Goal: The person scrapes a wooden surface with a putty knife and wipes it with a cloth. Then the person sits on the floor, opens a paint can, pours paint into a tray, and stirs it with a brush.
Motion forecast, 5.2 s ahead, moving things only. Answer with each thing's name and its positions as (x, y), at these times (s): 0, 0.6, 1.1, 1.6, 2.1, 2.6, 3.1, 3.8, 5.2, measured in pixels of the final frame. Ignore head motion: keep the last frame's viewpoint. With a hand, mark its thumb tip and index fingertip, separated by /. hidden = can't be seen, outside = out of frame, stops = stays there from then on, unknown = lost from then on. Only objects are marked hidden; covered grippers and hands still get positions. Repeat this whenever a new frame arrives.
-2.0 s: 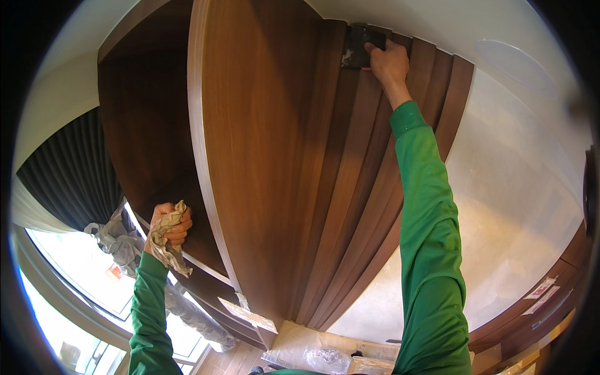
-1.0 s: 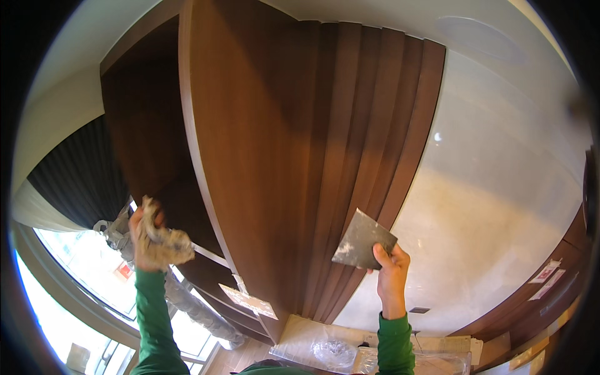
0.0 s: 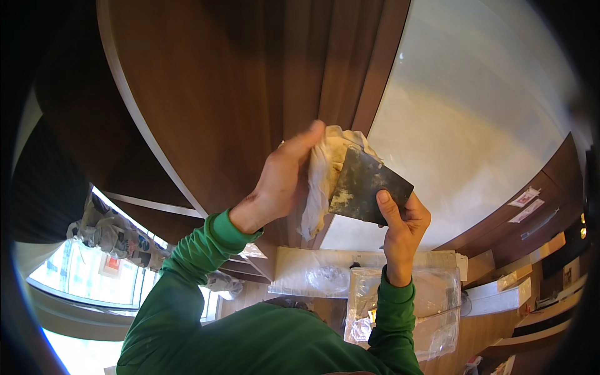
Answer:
rectangular metal scraper blade: (369, 187) (353, 194) (382, 202) (362, 189) (373, 200) (395, 217) (330, 229) outside (306, 87)
stained beige cloth: (328, 171) (316, 158) (318, 196) (299, 195) (306, 196) (314, 196) (270, 202) (133, 166) (141, 157)
left hand: (324, 130)/(345, 137) (323, 122)/(326, 119) (345, 171)/(361, 149) (350, 175)/(348, 146) (347, 172)/(350, 146) (345, 166)/(346, 146) (270, 168)/(270, 157) (167, 130)/(160, 127) (153, 106)/(170, 101)
right hand: (384, 194)/(382, 183) (364, 202)/(368, 197) (399, 208)/(400, 190) (375, 192)/(377, 178) (387, 201)/(388, 187) (408, 223)/(411, 208) (337, 226)/(338, 218) outside (325, 90)/(324, 76)

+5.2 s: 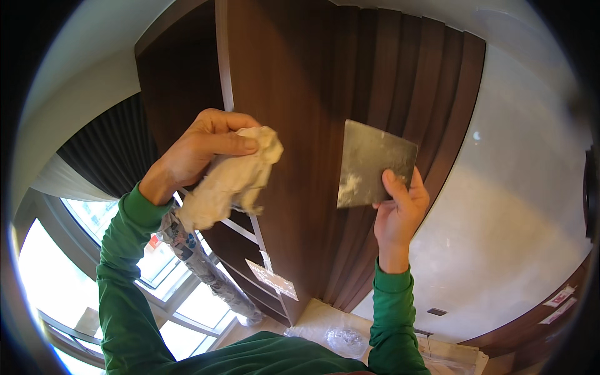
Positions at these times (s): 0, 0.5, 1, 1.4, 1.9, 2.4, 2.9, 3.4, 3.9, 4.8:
rectangular metal scraper blade: (376, 165) (349, 231) (398, 58) (381, 31) (376, 28) (375, 27) (377, 27) (377, 25) (383, 32) (337, 243)
stained beige cloth: (232, 178) (272, 221) (226, 182) (226, 183) (228, 178) (228, 178) (228, 177) (227, 176) (226, 178) (299, 242)
left hand: (254, 145)/(267, 144) (304, 192)/(305, 174) (258, 167)/(257, 159) (250, 169)/(252, 160) (244, 169)/(249, 158) (246, 169)/(250, 158) (246, 169)/(250, 158) (248, 169)/(252, 159) (250, 167)/(251, 156) (318, 219)/(323, 206)
right hand: (390, 171)/(393, 158) (326, 246)/(337, 222) (398, 56)/(394, 56) (377, 35)/(381, 40) (371, 32)/(377, 37) (371, 31)/(376, 34) (372, 30)/(376, 34) (372, 29)/(375, 34) (377, 35)/(382, 37) (328, 243)/(324, 237)

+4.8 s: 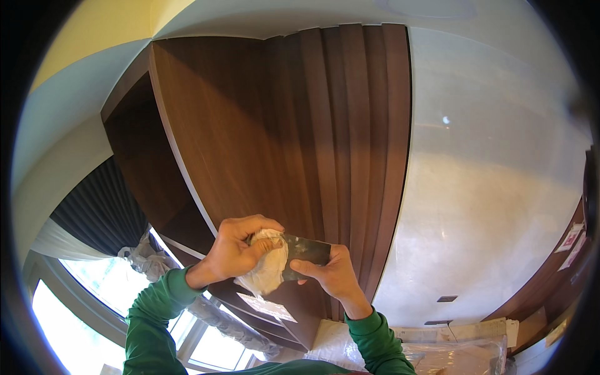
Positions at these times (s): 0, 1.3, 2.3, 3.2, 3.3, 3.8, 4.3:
rectangular metal scraper blade: (304, 258) (310, 54) (307, 51) (310, 57) (323, 81) (365, 225) (356, 249)
stained beige cloth: (264, 263) (199, 236) (199, 236) (199, 238) (198, 238) (258, 278) (327, 243)
left hand: (277, 240)/(279, 228) (218, 209)/(213, 204) (216, 213)/(211, 205) (216, 213)/(211, 207) (217, 212)/(211, 207) (266, 238)/(271, 237) (309, 210)/(330, 212)
right hand: (294, 259)/(291, 255) (311, 49)/(322, 44) (306, 47)/(320, 39) (312, 55)/(321, 47) (328, 82)/(333, 75) (373, 222)/(378, 211) (362, 246)/(366, 238)

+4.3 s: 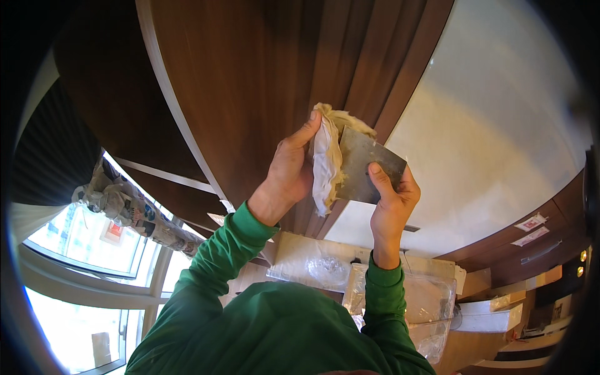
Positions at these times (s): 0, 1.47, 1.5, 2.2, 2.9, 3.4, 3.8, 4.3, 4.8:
rectangular metal scraper blade: (367, 167) (373, 186) (369, 190) outside outside stops
stained beige cloth: (328, 155) (330, 196) (326, 194) (163, 128) (173, 127) stops
left hand: (311, 113)/(334, 119) (346, 169)/(344, 159) (344, 171)/(342, 159) (196, 89)/(183, 95) (190, 100)/(171, 104) (193, 99)/(172, 106) stops
right hand: (376, 165)/(379, 156) (377, 201)/(381, 182) (368, 202)/(374, 183) outside outside stops

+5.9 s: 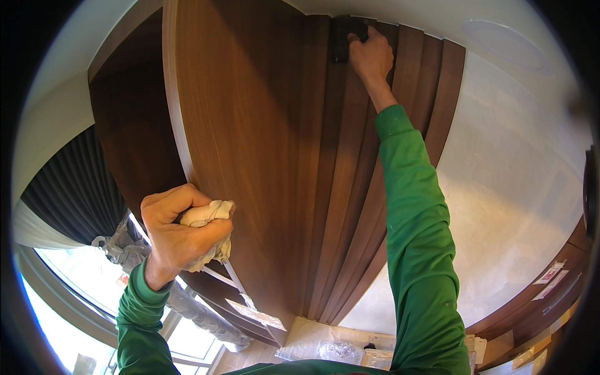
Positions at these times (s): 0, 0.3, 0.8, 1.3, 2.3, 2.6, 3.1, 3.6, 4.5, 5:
rectangular metal scraper blade: (350, 39) (350, 40) (364, 230) (363, 299) (432, 251) (403, 87) (354, 41) stops
stained beige cloth: (208, 234) (208, 232) (218, 267) (336, 319) (338, 234) (352, 162) stops
left hand: (227, 211)/(206, 215) (225, 211)/(206, 213) (240, 248)/(226, 245) (340, 285)/(347, 286) (362, 188)/(354, 199) (388, 133)/(376, 137) (378, 128)/(369, 136) stops
right hand: (352, 35)/(367, 29) (351, 36)/(364, 33) (378, 224)/(376, 213) (369, 292)/(369, 287) (437, 260)/(440, 246) (412, 90)/(413, 86) (357, 39)/(366, 41) (353, 36)/(361, 37) stops

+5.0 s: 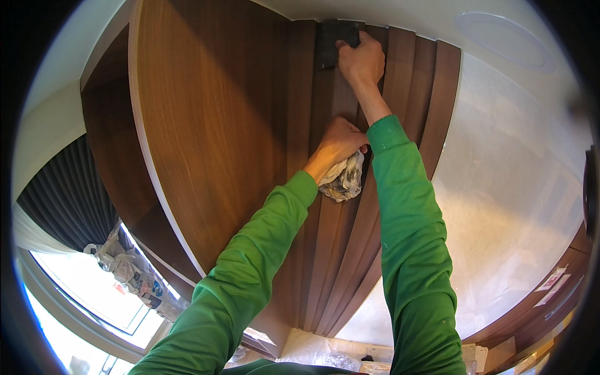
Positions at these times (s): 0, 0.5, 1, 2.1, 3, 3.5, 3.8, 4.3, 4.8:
rectangular metal scraper blade: (338, 45) (341, 46) (339, 45) (344, 47) (379, 114) (415, 285) (398, 295) (383, 303) (390, 317)
stained beige cloth: (341, 175) (341, 175) (342, 176) (342, 176) (341, 175) (366, 244) (375, 280) (366, 293) (365, 312)
left hand: (369, 140)/(361, 146) (371, 141)/(362, 147) (373, 141)/(363, 147) (374, 141)/(363, 147) (370, 129)/(368, 142) (375, 207)/(377, 210) (381, 251)/(383, 251) (372, 271)/(378, 265) (382, 299)/(373, 287)
right hand: (340, 41)/(352, 43) (344, 46)/(355, 45) (342, 44)/(352, 44) (347, 45)/(354, 43) (390, 119)/(391, 110) (421, 291)/(422, 286) (402, 298)/(404, 297) (384, 304)/(388, 300) (386, 316)/(387, 315)

